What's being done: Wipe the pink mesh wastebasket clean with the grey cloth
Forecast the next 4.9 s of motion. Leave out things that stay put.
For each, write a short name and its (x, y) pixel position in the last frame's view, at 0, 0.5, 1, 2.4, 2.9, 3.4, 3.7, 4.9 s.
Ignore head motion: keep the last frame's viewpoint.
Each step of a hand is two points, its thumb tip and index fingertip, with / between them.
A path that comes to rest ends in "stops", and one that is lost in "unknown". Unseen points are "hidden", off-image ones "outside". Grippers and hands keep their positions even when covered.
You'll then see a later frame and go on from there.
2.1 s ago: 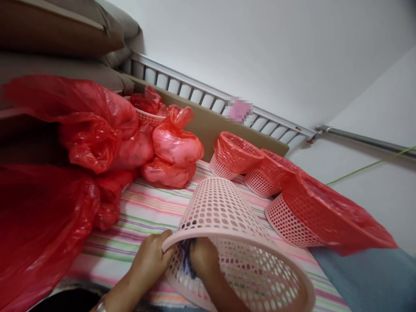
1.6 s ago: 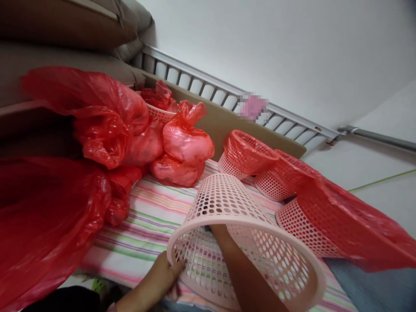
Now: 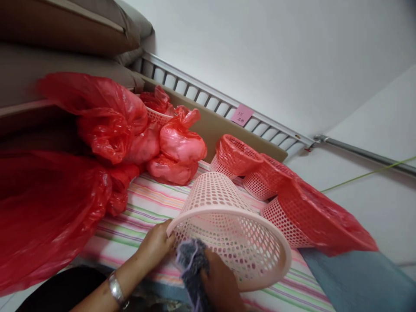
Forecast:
pink mesh wastebasket: (224, 230) (222, 230) (224, 227) (222, 225) (221, 227) (222, 225) (220, 224) (223, 221)
grey cloth: (192, 269) (196, 227) hidden (198, 220) (184, 262) (187, 241) (188, 230) (198, 221)
left hand: (172, 233)/(179, 231) (172, 239)/(177, 233) (184, 245)/(182, 257) (180, 241)/(181, 240) (184, 242)/(183, 247) (181, 241)/(181, 246) (182, 241)/(182, 249) (187, 247)/(185, 257)
right hand: (204, 270)/(200, 252) (198, 211)/(197, 207) unknown

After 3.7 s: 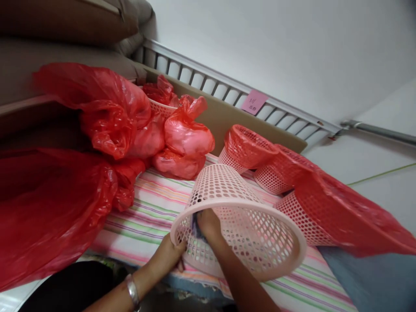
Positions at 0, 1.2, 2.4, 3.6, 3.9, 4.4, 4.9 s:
pink mesh wastebasket: (231, 221) (234, 218) (242, 221) (240, 222) (240, 225) (241, 222) (244, 223)
grey cloth: (196, 225) (207, 216) hidden hidden (203, 256) (207, 242) (211, 229)
left hand: (191, 237)/(190, 244) (195, 243)/(194, 252) (202, 240)/(202, 244) (191, 233)/(197, 232) (194, 234)/(197, 235) (191, 235)/(197, 236) (206, 246)/(206, 258)
right hand: (201, 212)/(200, 207) (206, 199)/(206, 194) unknown

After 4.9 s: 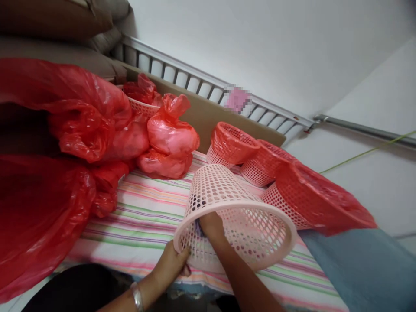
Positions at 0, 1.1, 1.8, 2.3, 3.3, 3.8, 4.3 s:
pink mesh wastebasket: (228, 217) (228, 219) (226, 228) (222, 220) (228, 245) (220, 235) (220, 229)
grey cloth: (199, 226) (200, 218) (196, 228) (197, 218) (188, 255) (192, 210) (195, 236)
left hand: (192, 243)/(193, 255) (185, 238)/(187, 247) (171, 237)/(176, 240) (176, 236)/(180, 235) (187, 278)/(179, 260) (186, 266)/(181, 260) (180, 263)/(178, 261)
right hand: (202, 212)/(202, 207) (202, 204)/(201, 201) (198, 212)/(195, 210) (195, 200)/(194, 199) (195, 262)/(194, 238) (202, 216)/(197, 204) (203, 229)/(199, 219)

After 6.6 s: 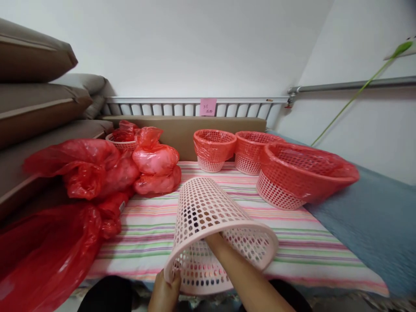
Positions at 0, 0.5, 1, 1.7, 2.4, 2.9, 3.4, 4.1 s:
pink mesh wastebasket: (216, 234) (214, 234) (209, 228) (205, 230) (202, 223) (198, 222) (196, 222) (192, 219)
grey cloth: hidden (189, 264) (188, 272) (186, 285) (184, 242) (183, 223) (170, 254) (178, 221)
left hand: (182, 265)/(182, 273) (181, 267)/(181, 267) (178, 261)/(177, 258) (168, 255)/(170, 261) (179, 262)/(178, 262) (178, 256)/(179, 256) (179, 264)/(179, 257) (163, 252)/(165, 264)

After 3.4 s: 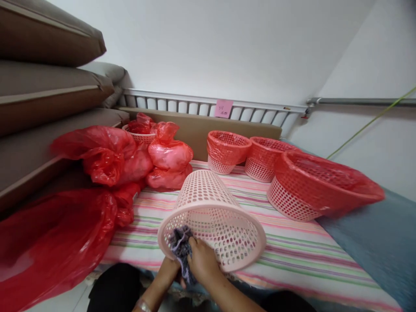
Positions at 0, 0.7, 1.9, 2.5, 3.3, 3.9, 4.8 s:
pink mesh wastebasket: (210, 221) (205, 217) (210, 219) (215, 219) (217, 210) (215, 215) (217, 212)
grey cloth: (182, 249) (189, 218) (192, 216) (190, 254) (208, 211) (189, 236) (192, 221)
left hand: (193, 260)/(191, 254) (176, 246)/(177, 259) (177, 244)/(178, 240) (178, 234)/(184, 234) (182, 217)/(187, 219) stops
right hand: (193, 255)/(190, 245) (190, 206)/(190, 201) (191, 199)/(189, 197) (199, 253)/(194, 236) (209, 200)/(207, 199) (195, 239)/(194, 231) (195, 221)/(196, 215)

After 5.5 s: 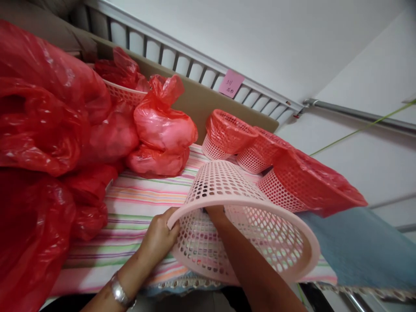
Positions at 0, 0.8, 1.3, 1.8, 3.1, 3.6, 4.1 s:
grey cloth: (189, 233) (189, 256) (201, 222) hidden (202, 216) (194, 234) hidden
left hand: (176, 221)/(185, 214) (178, 227)/(184, 219) (182, 226)/(188, 215) (181, 222)/(183, 224) (189, 231)/(189, 231) (187, 233)/(189, 234) (188, 227)/(191, 230)

